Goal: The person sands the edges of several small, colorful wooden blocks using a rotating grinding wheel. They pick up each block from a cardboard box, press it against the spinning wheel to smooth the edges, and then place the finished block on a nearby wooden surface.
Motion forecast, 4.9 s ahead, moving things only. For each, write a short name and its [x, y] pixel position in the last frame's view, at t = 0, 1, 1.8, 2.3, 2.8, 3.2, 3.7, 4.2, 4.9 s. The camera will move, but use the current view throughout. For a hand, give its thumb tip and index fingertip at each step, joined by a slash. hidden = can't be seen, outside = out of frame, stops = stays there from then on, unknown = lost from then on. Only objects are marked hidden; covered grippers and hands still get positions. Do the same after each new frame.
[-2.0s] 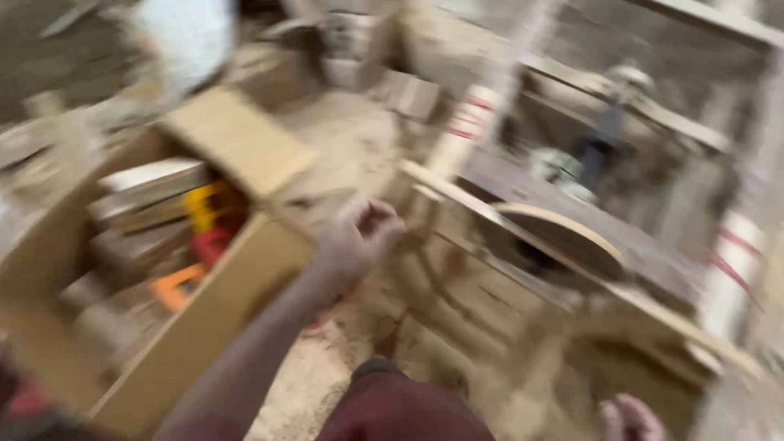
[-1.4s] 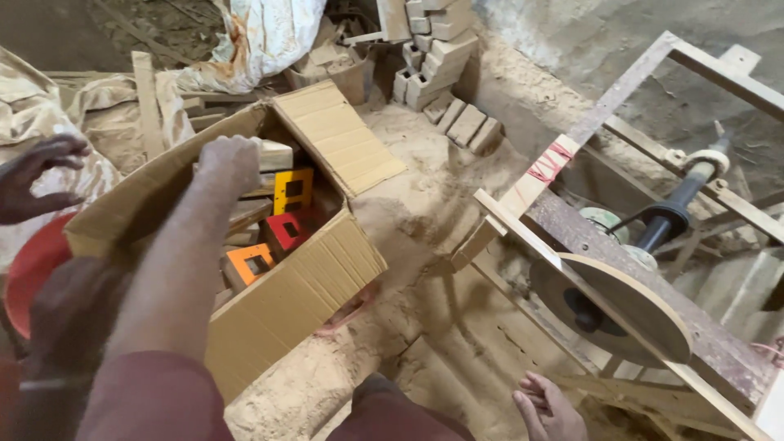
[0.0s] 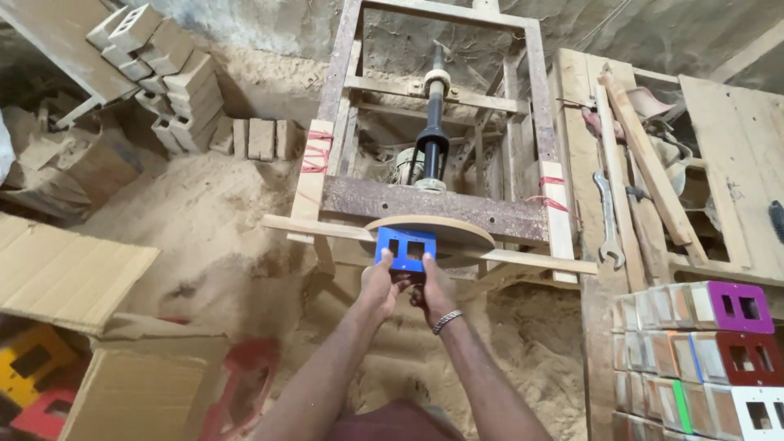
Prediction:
blue-faced wooden block: [405, 250] [482, 288] [404, 265] [462, 272] [422, 308] [400, 261] [430, 264] [476, 290] [407, 264]
left hand: [385, 251]/[400, 256] [467, 290]/[433, 284] [394, 262]/[403, 280] [451, 268]/[448, 281] [407, 308]/[411, 310] [394, 265]/[400, 273] [426, 269]/[434, 278] [458, 301]/[435, 301] [394, 259]/[403, 273]
right hand: [429, 254]/[416, 268] [503, 284]/[494, 301] [421, 262]/[406, 290] [479, 267]/[462, 294] [449, 308]/[452, 320] [423, 261]/[408, 286] [455, 261]/[444, 285] [499, 288]/[488, 305] [422, 260]/[405, 284]

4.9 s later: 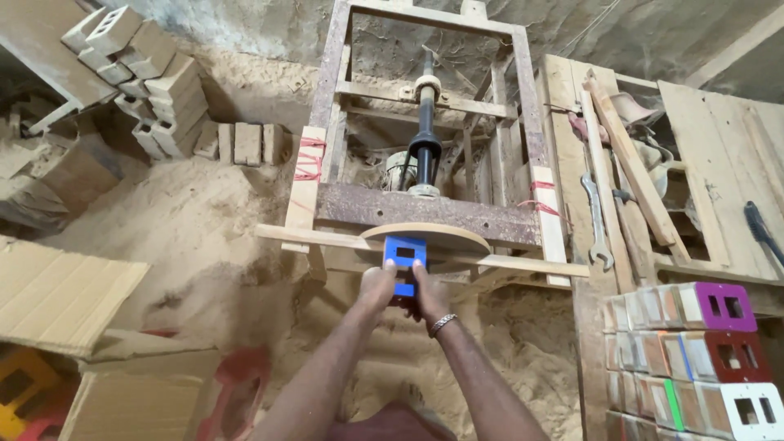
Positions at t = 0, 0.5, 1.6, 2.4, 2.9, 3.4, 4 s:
blue-faced wooden block: [404, 266] [442, 277] [418, 271] [415, 270] [411, 314] [408, 273] [403, 264]
left hand: [390, 261]/[399, 275] [429, 269]/[435, 283] [399, 262]/[418, 273] [401, 256]/[406, 267] [411, 299]/[415, 307] [391, 271]/[408, 286] [387, 253]/[395, 272]
right hand: [419, 261]/[402, 286] [458, 272]/[440, 295] [443, 263]/[436, 286] [443, 266]/[437, 292] [434, 302]/[432, 318] [426, 253]/[426, 276] [426, 251]/[418, 269]

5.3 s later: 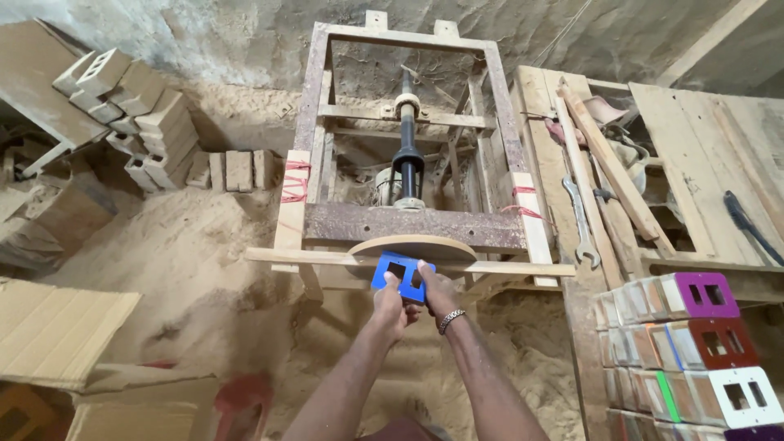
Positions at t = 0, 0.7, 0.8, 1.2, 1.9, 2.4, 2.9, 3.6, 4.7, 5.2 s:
blue-faced wooden block: [403, 277] [400, 277] [397, 283] [404, 321] [396, 283] [388, 279] [420, 319] outside hidden hidden
left hand: [390, 271]/[414, 286] [391, 271]/[406, 288] [385, 268]/[395, 286] [399, 295]/[402, 311] [374, 283]/[394, 296] [371, 274]/[384, 291] [398, 313]/[404, 329] [541, 413]/[530, 411] outside outside
right hand: [425, 263]/[419, 284] [426, 266]/[420, 288] [422, 276]/[413, 296] [424, 297]/[411, 307] [413, 265]/[412, 288] [407, 262]/[404, 285] [432, 319]/[452, 314] [713, 353]/[765, 349] [445, 349]/[455, 326] [424, 361]/[432, 332]

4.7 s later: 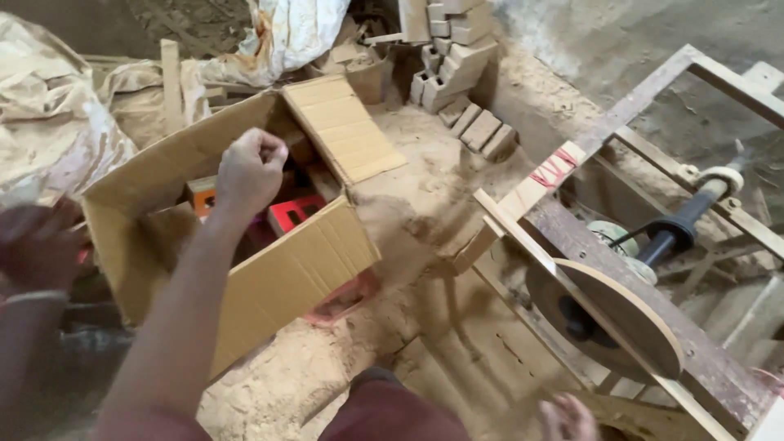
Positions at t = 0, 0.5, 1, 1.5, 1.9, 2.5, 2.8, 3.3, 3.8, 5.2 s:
red-faced wooden block: [298, 216] [292, 216] [431, 266] [549, 379] [555, 315] [593, 349] [625, 386] [544, 338] [554, 320] [536, 313]
left hand: [285, 155]/[282, 157] [284, 226]/[281, 208] [411, 305]/[416, 250] [535, 365]/[534, 368] [537, 300]/[544, 312] [579, 333]/[577, 352] [611, 372]/[603, 388] [539, 332]/[533, 333] [551, 308]/[542, 323] [532, 318]/[533, 307]
right hand: [546, 400]/[571, 392] [520, 390]/[541, 376] [520, 388]/[501, 374] [571, 400]/[560, 388] [583, 329]/[554, 335] [629, 364]/[600, 365] [661, 404]/[628, 404] [562, 347]/[538, 358] [575, 327]/[539, 336] [568, 333]/[533, 340]

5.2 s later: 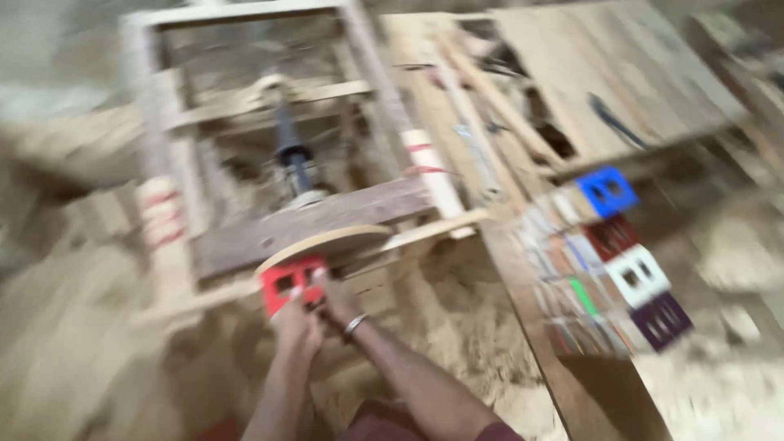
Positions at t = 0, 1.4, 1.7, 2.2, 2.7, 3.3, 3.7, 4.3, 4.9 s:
red-faced wooden block: [294, 284] [308, 290] [292, 279] [319, 275] [350, 264] [306, 284] [300, 280] [296, 281] [312, 292]
left hand: [299, 289]/[291, 280] [301, 293]/[309, 300] [280, 284]/[296, 294] [305, 279]/[319, 289] [335, 264]/[346, 275] [288, 291]/[298, 284] [279, 279]/[303, 279] [274, 269]/[291, 271] [297, 296]/[304, 301]
right hand: [319, 270]/[315, 301] [321, 280]/[316, 306] [302, 267]/[302, 299] [330, 264]/[327, 290] [360, 250]/[356, 277] [329, 268]/[330, 283] [316, 263]/[325, 288] [316, 265]/[318, 284] [327, 268]/[325, 284]

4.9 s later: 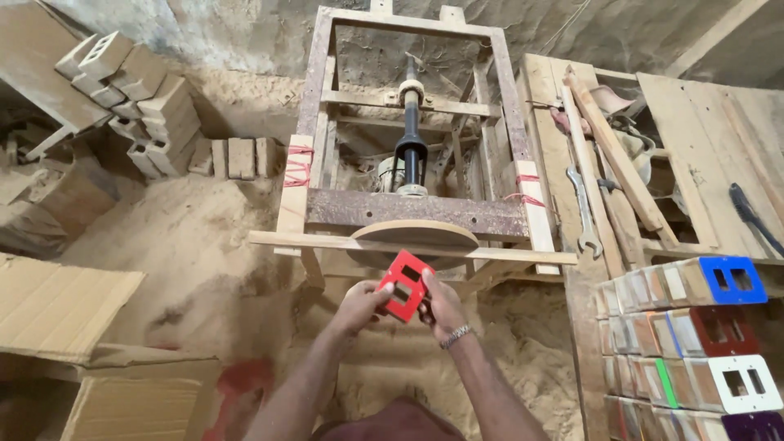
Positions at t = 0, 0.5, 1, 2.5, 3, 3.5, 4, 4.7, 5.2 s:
red-faced wooden block: [404, 285] [399, 270] [395, 273] [399, 270] [399, 268] [411, 281] [402, 267] [390, 270] [406, 311]
left hand: [391, 283]/[392, 290] [378, 268]/[394, 275] [377, 262]/[391, 269] [390, 254]/[398, 275] [390, 252]/[395, 273] [398, 286]/[397, 293] [384, 269]/[399, 284] [375, 268]/[383, 287] [389, 309]/[380, 317]
right hand: [427, 271]/[419, 284] [416, 250]/[413, 270] [412, 248]/[408, 267] [425, 274]/[409, 286] [424, 275]/[408, 286] [431, 266]/[411, 268] [419, 249]/[410, 271] [410, 251]/[401, 266] [414, 328]/[453, 312]

